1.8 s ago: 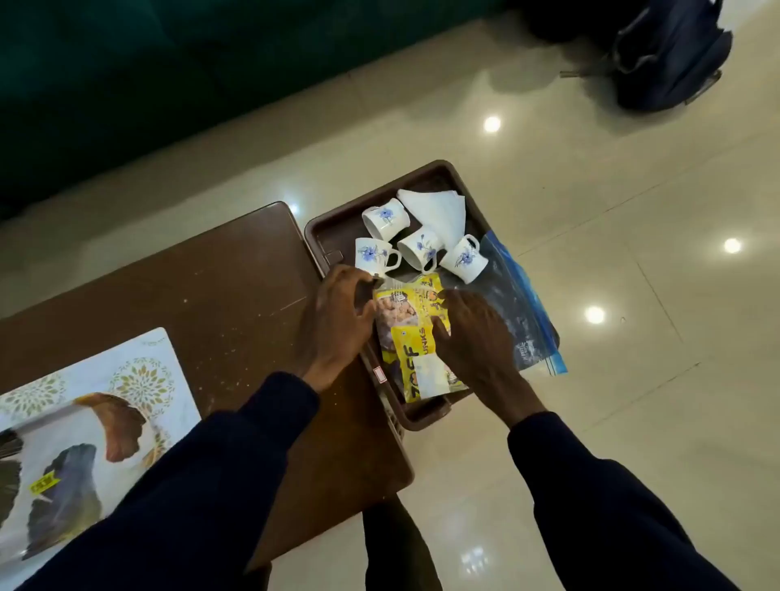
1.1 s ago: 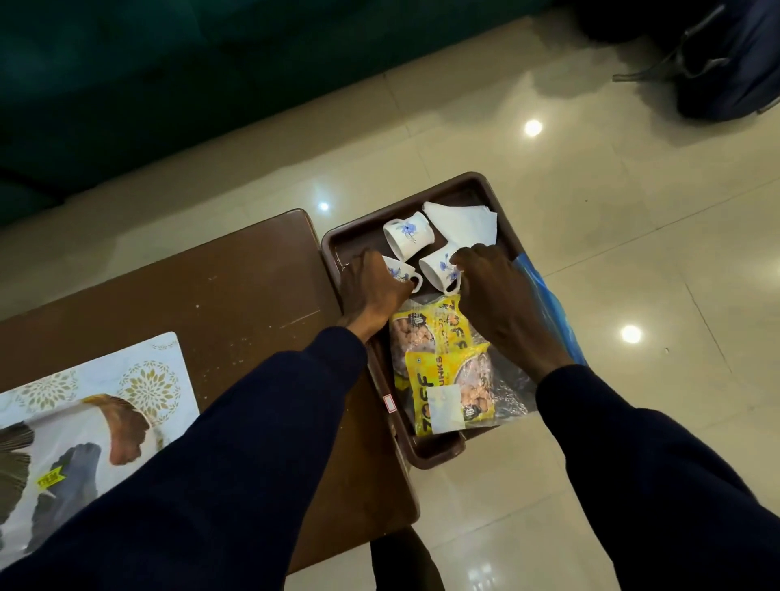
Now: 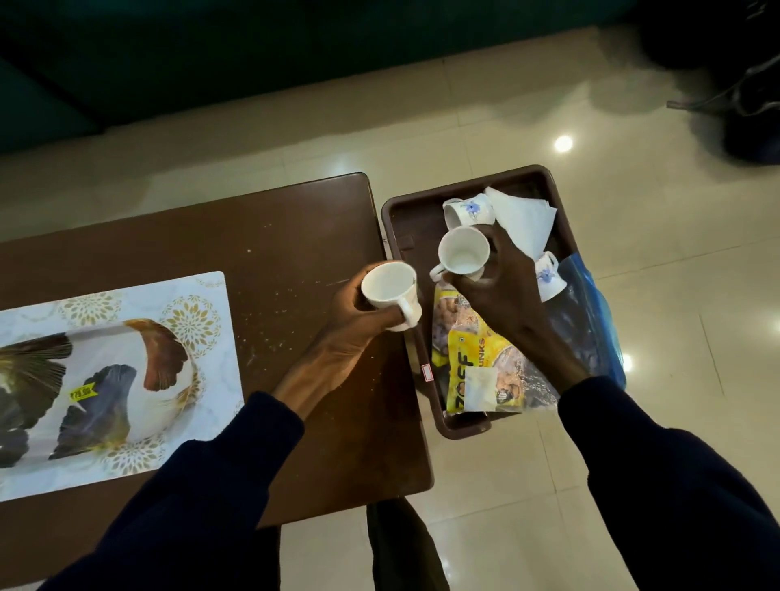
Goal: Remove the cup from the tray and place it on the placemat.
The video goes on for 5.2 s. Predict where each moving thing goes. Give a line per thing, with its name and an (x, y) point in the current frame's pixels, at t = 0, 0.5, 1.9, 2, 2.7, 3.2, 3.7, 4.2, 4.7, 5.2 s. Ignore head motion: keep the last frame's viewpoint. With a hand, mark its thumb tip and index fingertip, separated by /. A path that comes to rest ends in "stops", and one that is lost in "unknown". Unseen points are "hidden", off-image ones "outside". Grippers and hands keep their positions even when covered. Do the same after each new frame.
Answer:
white cup with blue flowers: (391, 288) (219, 350) (23, 415) (17, 412) outside (6, 388) (18, 379) (29, 368) stops
white cup with blue flowers: (463, 252) (299, 315) (78, 398) (80, 394) (83, 378) (76, 370) (68, 362) stops
left hand: (407, 317)/(394, 271) (248, 387)/(225, 329) (38, 431)/(18, 382) (37, 425)/(8, 378) (30, 410)/outside (31, 404)/outside (38, 395)/(5, 360) (48, 387)/(16, 349) (51, 386)/(17, 350) (43, 388)/(8, 353)
right hand: (445, 272)/(468, 237) (279, 343)/(302, 289) (87, 416)/(66, 375) (79, 412)/(76, 369) (70, 401)/(88, 352) (61, 392)/(85, 352) (55, 386)/(77, 343) stops

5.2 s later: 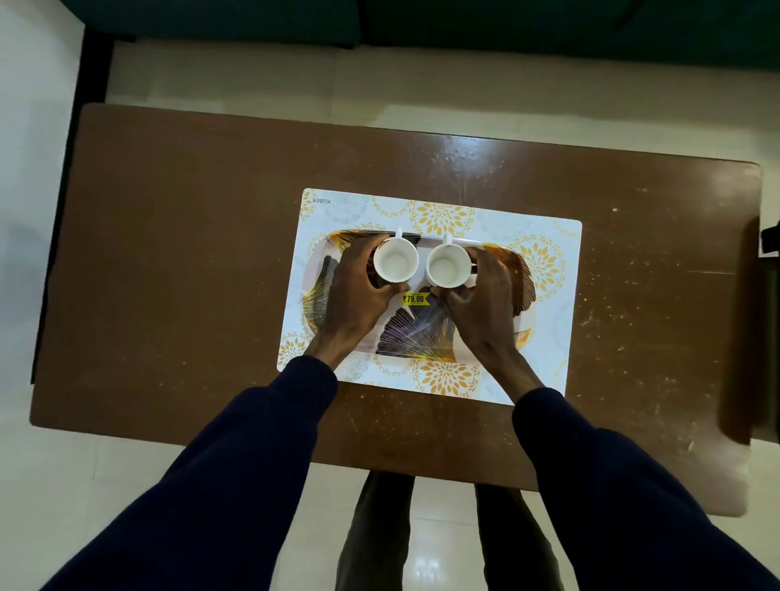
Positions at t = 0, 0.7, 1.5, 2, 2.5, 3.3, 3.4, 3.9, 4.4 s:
white cup with blue flowers: hidden outside outside outside outside outside outside outside (693, 298)
left hand: (409, 283)/(384, 238) (496, 316)/(501, 308) outside outside outside outside outside outside outside/(736, 270)
right hand: (434, 283)/(466, 249) (553, 320)/(574, 285) outside outside outside outside outside outside outside

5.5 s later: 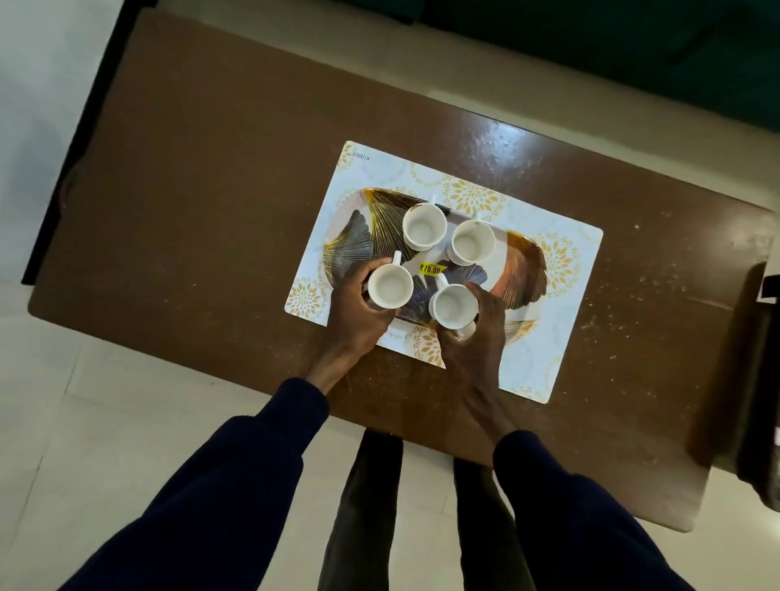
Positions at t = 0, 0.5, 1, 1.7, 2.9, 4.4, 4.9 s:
white cup with blue flowers: (390, 286) (389, 283) (391, 282) (394, 281) (399, 274) (406, 282) (406, 282)
left hand: (407, 301)/(386, 260) (405, 300)/(387, 256) (401, 304)/(389, 257) (388, 311)/(396, 249) (387, 298)/(403, 249) (387, 273)/(399, 235) (560, 247)/(561, 240)
right hand: (435, 319)/(468, 289) (424, 313)/(481, 288) (450, 319)/(484, 279) (459, 322)/(473, 273) (447, 308)/(467, 269) (478, 316)/(497, 264) (632, 318)/(659, 265)

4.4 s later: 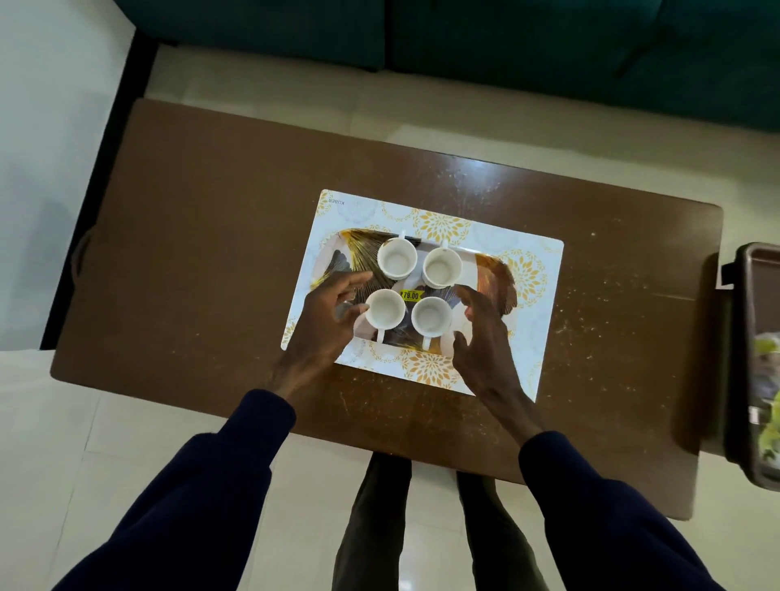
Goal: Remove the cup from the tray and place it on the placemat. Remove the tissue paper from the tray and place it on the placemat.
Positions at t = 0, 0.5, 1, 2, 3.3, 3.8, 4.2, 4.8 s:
folded white tissue paper: hidden outside outside outside outside outside outside (550, 350)
left hand: (364, 306)/(371, 273) (500, 271)/(502, 263) outside outside outside outside (714, 340)/(704, 330) (489, 348)/(501, 339)
right hand: (451, 335)/(460, 287) (574, 323)/(589, 275) outside outside outside outside outside (563, 346)/(556, 331)

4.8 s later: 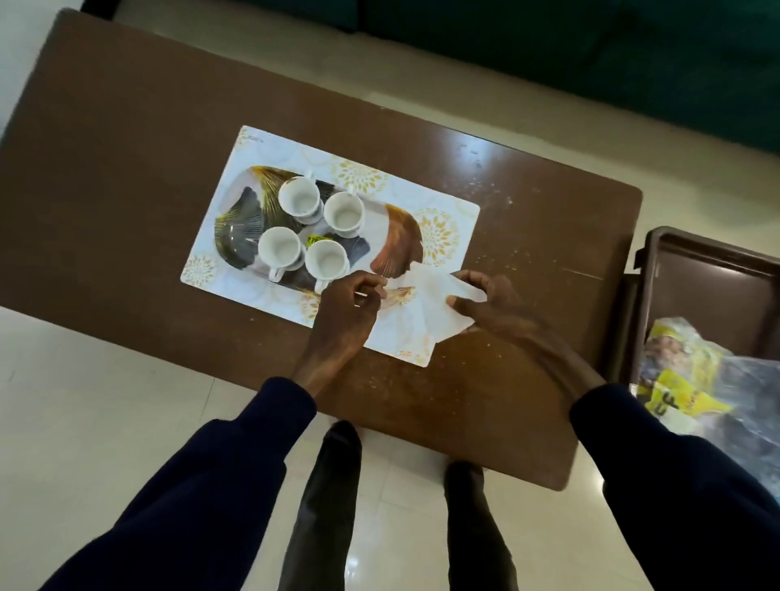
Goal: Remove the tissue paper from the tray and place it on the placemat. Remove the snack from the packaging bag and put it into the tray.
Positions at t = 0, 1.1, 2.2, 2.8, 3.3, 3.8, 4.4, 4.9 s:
clear zip bag with blue seal: (725, 396) (725, 396) (725, 396) (725, 396) (719, 412) (712, 407) outside outside
yellow Zoff snack packet: (680, 403) (680, 403) (680, 403) (680, 403) (680, 403) (680, 403) (687, 394) (693, 387)
left hand: (375, 292)/(387, 285) (378, 298)/(384, 292) (384, 297)/(385, 296) (564, 361)/(571, 360) (699, 419)/(698, 379) (675, 412)/(688, 379) outside outside
right hand: (449, 298)/(447, 284) (441, 283)/(454, 260) (444, 300)/(453, 289) (662, 387)/(646, 380) outside outside outside (734, 413)/(739, 401)

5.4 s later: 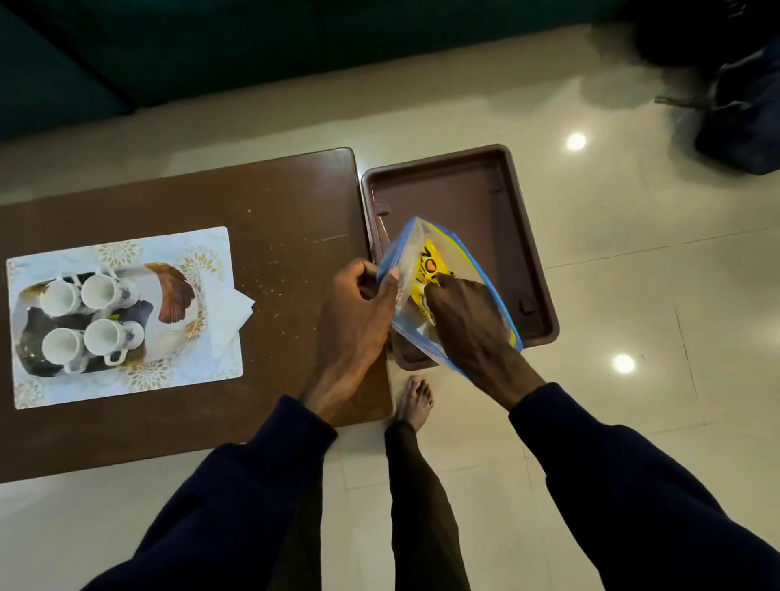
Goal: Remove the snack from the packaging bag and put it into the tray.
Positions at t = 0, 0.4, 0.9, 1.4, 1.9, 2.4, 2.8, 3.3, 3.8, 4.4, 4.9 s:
clear zip bag with blue seal: (445, 292) (427, 273) (369, 315) (384, 305) (411, 300) (361, 278) (339, 274) (369, 261) (273, 256) outside outside
yellow Zoff snack packet: (429, 278) (472, 246) (467, 271) (467, 276) (467, 276) (467, 276) (467, 276) (467, 276) (467, 276) (467, 276) hidden
yellow Zoff snack packet: (424, 269) (424, 269) (424, 269) (424, 269) (386, 264) (393, 244) (438, 209) (440, 219) (440, 219) (440, 219) hidden
left hand: (395, 268)/(388, 281) (364, 242)/(360, 236) (315, 270)/(313, 271) (321, 270)/(320, 271) (371, 267)/(363, 268) (303, 239)/(296, 239) (298, 230)/(293, 223) (299, 235)/(295, 232) (141, 236)/(159, 204) outside outside
right hand: (449, 316)/(443, 311) (529, 205)/(521, 191) (500, 262)/(491, 250) (478, 247)/(453, 222) (378, 283)/(396, 275) (391, 235)/(403, 231) (453, 197)/(457, 199) (447, 228)/(453, 209) (286, 271)/(229, 221) outside outside

